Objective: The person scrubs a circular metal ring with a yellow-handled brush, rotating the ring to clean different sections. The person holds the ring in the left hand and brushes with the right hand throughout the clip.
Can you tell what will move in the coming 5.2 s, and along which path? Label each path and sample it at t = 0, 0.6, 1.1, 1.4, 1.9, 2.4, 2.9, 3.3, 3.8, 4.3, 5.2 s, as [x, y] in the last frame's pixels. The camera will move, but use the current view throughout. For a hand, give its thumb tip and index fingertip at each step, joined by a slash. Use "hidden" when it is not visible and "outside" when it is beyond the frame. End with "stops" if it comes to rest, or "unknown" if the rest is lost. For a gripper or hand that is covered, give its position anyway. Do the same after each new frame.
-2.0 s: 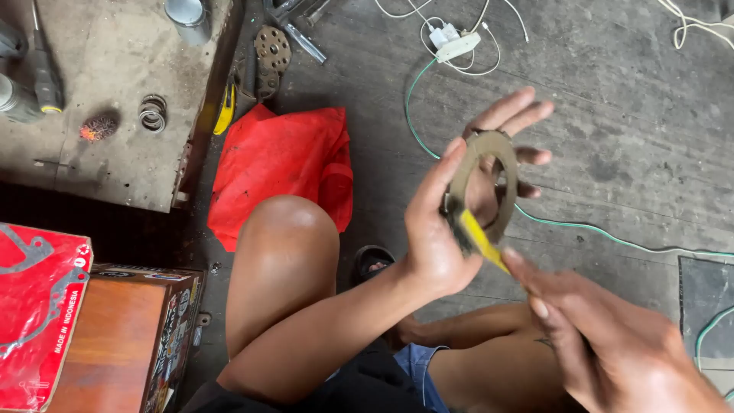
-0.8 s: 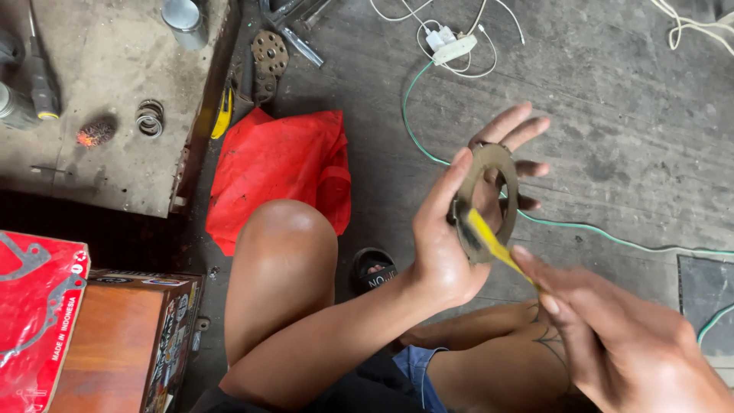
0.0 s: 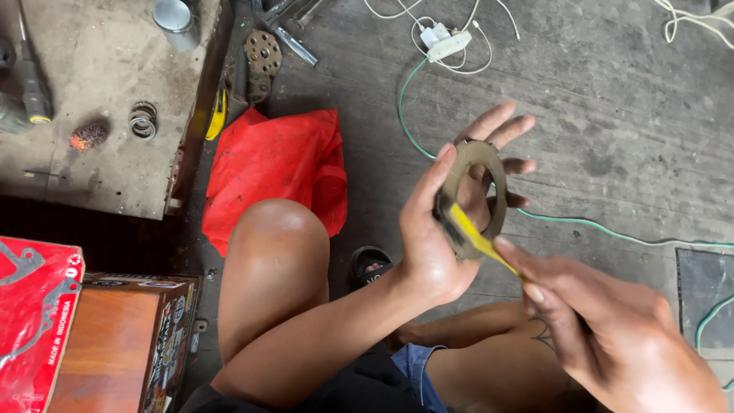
tan clutch plate ring: [474, 198] [490, 203] [491, 212] [491, 211] [495, 222] [493, 222] [494, 232] [490, 226] [478, 219] [465, 196] [451, 199]
yellow-handled wire brush: [485, 245] [523, 216] [540, 201] [532, 215] [541, 228] [535, 234] [544, 238] [499, 271] [496, 271] [480, 271] [471, 248]
left hand: [446, 146]/[511, 109] [474, 142]/[554, 126] [472, 144]/[554, 136] [484, 150]/[559, 140] [499, 162]/[576, 165] [497, 167]/[573, 161] [507, 176]/[580, 185] [511, 180]/[563, 193] [489, 150]/[555, 178] [452, 134]/[532, 128] [424, 139]/[494, 116]
right hand: [539, 301]/[513, 259] [553, 255]/[539, 214] [567, 243]/[565, 205] [562, 257]/[553, 225] [569, 265]/[565, 227] [571, 273]/[563, 251] [572, 279]/[568, 238] [559, 306]/[527, 285] [566, 303]/[518, 272] [553, 314]/[507, 268] [527, 296]/[512, 273]

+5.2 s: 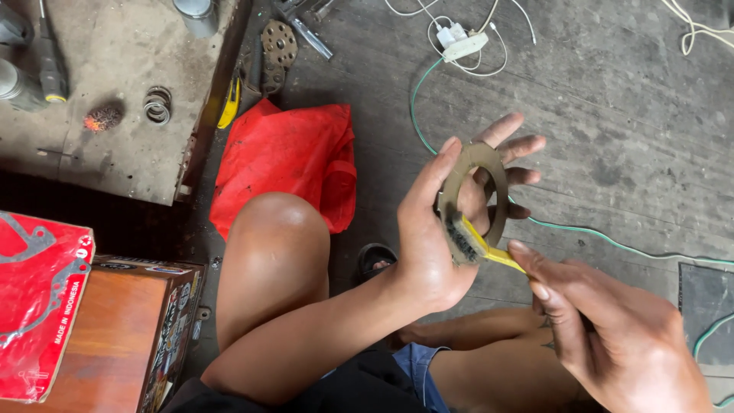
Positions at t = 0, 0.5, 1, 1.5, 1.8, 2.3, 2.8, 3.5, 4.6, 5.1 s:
tan clutch plate ring: [475, 202] [475, 204] [467, 200] [464, 200] [462, 200] [461, 200] [474, 208] [482, 212] [518, 231] [515, 226]
yellow-handled wire brush: [491, 252] [493, 266] [496, 269] [491, 268] [492, 263] [491, 260] [493, 256] [509, 279] [526, 283] [529, 280]
left hand: [453, 140]/[523, 120] [450, 144]/[521, 120] [444, 141]/[509, 112] [434, 137]/[496, 108] [430, 144]/[488, 106] [429, 154]/[477, 104] [444, 163]/[494, 124] [461, 142]/[541, 143] [541, 205]/[605, 183] [532, 196]/[599, 175]
right hand: [546, 303]/[532, 280] [551, 313]/[530, 282] [563, 320]/[536, 289] [552, 318]/[525, 279] [550, 313]/[533, 281] [545, 313]/[530, 277] [546, 310]/[532, 279] [584, 310]/[537, 275] [595, 290]/[533, 280] [595, 286]/[539, 278]

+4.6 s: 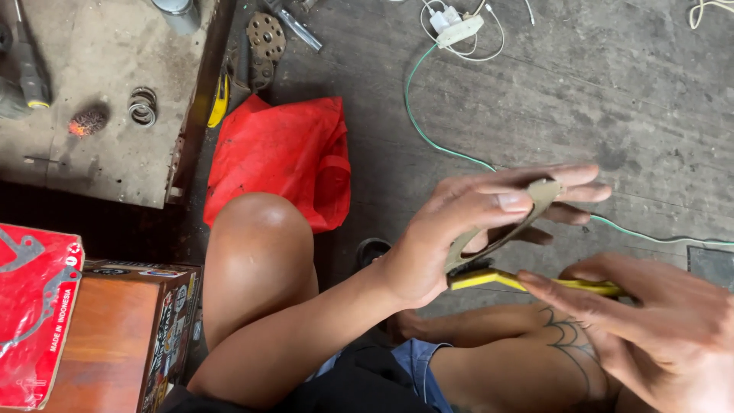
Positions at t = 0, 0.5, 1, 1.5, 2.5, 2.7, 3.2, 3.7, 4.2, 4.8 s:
tan clutch plate ring: [502, 229] [500, 223] [468, 202] [443, 202] [459, 204] [451, 203] [449, 206] [451, 211] [455, 197] [464, 204]
yellow-handled wire brush: [516, 281] [520, 278] [544, 239] [528, 220] [522, 212] [506, 230] [497, 233] [499, 224] [514, 203] [522, 216]
left hand: [523, 202]/[595, 174] [514, 192]/[589, 165] [437, 172]/[522, 106] [389, 192]/[477, 89] [429, 199]/[484, 102] [422, 197]/[467, 103] [417, 212]/[456, 103] [424, 219]/[456, 113] [419, 160]/[482, 117] [439, 156]/[503, 142]
right hand: [589, 287]/[523, 278] [589, 283]/[529, 276] [606, 270]/[574, 234] [566, 256]/[557, 222] [550, 263]/[537, 207] [537, 300]/[523, 238] [523, 308]/[513, 305] [521, 291]/[529, 314] [537, 256]/[531, 206] [549, 273]/[537, 216]

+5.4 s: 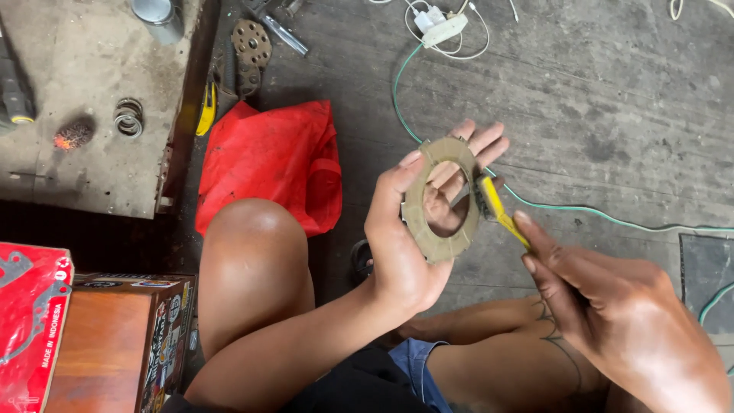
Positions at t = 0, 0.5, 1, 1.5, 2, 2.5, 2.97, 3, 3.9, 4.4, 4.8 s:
tan clutch plate ring: [443, 200] [475, 224] [473, 217] [473, 203] [512, 228] [490, 197] [472, 191] [466, 187] [454, 186] [429, 165] [429, 165]
yellow-handled wire brush: [505, 218] [521, 189] [539, 175] [517, 260] [591, 167] [537, 170] [465, 224] [459, 226] [461, 235] [514, 203] [471, 243]
left hand: [415, 160]/[478, 128] [438, 145]/[528, 170] [432, 138]/[531, 176] [429, 131]/[489, 152] [490, 160]/[570, 165] [455, 140]/[534, 116] [428, 136]/[500, 100] [425, 136]/[498, 98] [396, 142]/[470, 103] [360, 129]/[437, 78] [365, 134]/[441, 82]
right hand: [535, 273]/[519, 225] [564, 224]/[543, 188] [565, 214]/[561, 169] [509, 257]/[504, 230] [555, 194]/[557, 216] [555, 228]/[561, 166] [514, 294]/[488, 234] [512, 294]/[485, 234] [521, 295]/[489, 241] [554, 260]/[534, 210] [528, 308]/[497, 253]

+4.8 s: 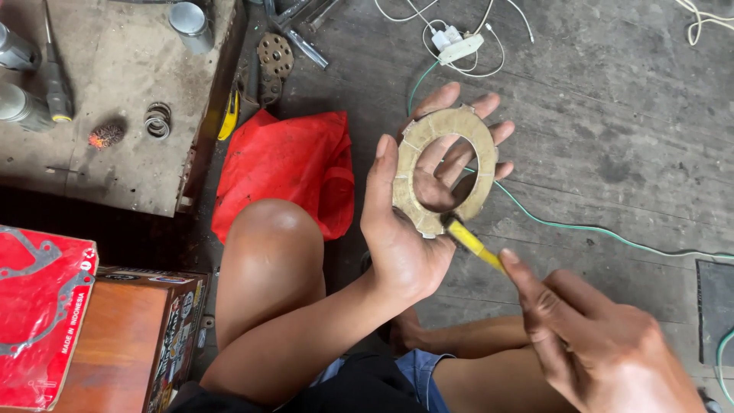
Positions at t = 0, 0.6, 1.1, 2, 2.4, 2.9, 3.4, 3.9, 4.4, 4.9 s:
tan clutch plate ring: [445, 172] [442, 169] [447, 176] [460, 193] [451, 189] [469, 198] [428, 172] [455, 192] [441, 181] [455, 195]
yellow-handled wire brush: [482, 250] [503, 232] [470, 252] [521, 198] [502, 210] [501, 201] [478, 241] [507, 191] [491, 223] [506, 204]
left hand: [386, 140]/[459, 95] [384, 142]/[453, 92] [401, 147]/[458, 111] [415, 155]/[476, 112] [401, 156]/[453, 110] [420, 151]/[482, 122] [370, 135]/[420, 92] [403, 156]/[455, 112] [384, 144]/[437, 102] [404, 160]/[449, 116]
right hand: [536, 317]/[507, 260] [544, 296]/[527, 238] [517, 311]/[491, 255] [550, 249]/[540, 202] [533, 259]/[521, 272] [530, 254]/[518, 206] [519, 292]/[502, 244] [534, 244]/[525, 192] [529, 284]/[508, 235] [537, 259]/[526, 206]

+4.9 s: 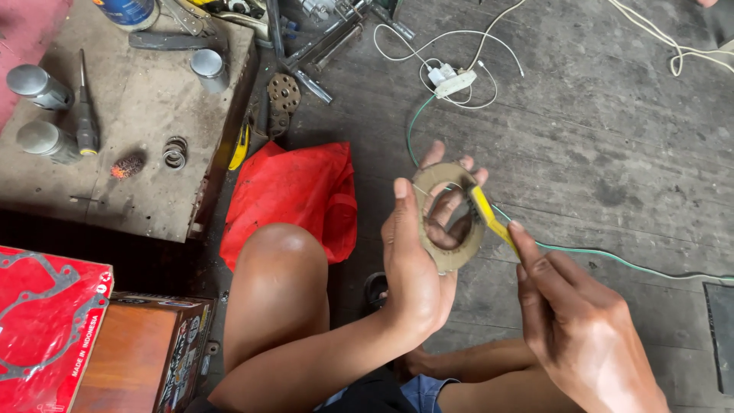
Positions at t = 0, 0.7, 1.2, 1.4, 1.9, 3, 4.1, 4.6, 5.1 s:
tan clutch plate ring: [447, 218] [465, 229] [471, 228] [471, 232] [473, 234] [516, 225] [444, 149] stops
yellow-handled wire brush: [495, 226] [493, 219] [475, 248] [469, 250] [491, 227] [516, 248] [485, 218] stops
left hand: [400, 187]/[440, 148] [411, 173]/[491, 164] [420, 160]/[506, 169] [423, 161]/[509, 175] [434, 159]/[515, 200] [539, 121]/[580, 194] [388, 89]/[468, 68] [386, 84]/[468, 69] [388, 82]/[463, 70]
right hand: [527, 277]/[512, 227] [533, 283]/[522, 293] [517, 303]/[492, 261] [514, 308]/[488, 252] [534, 284]/[512, 232] [559, 277]/[535, 243] [527, 249]/[502, 219] [529, 248]/[504, 218] [523, 246]/[500, 220]

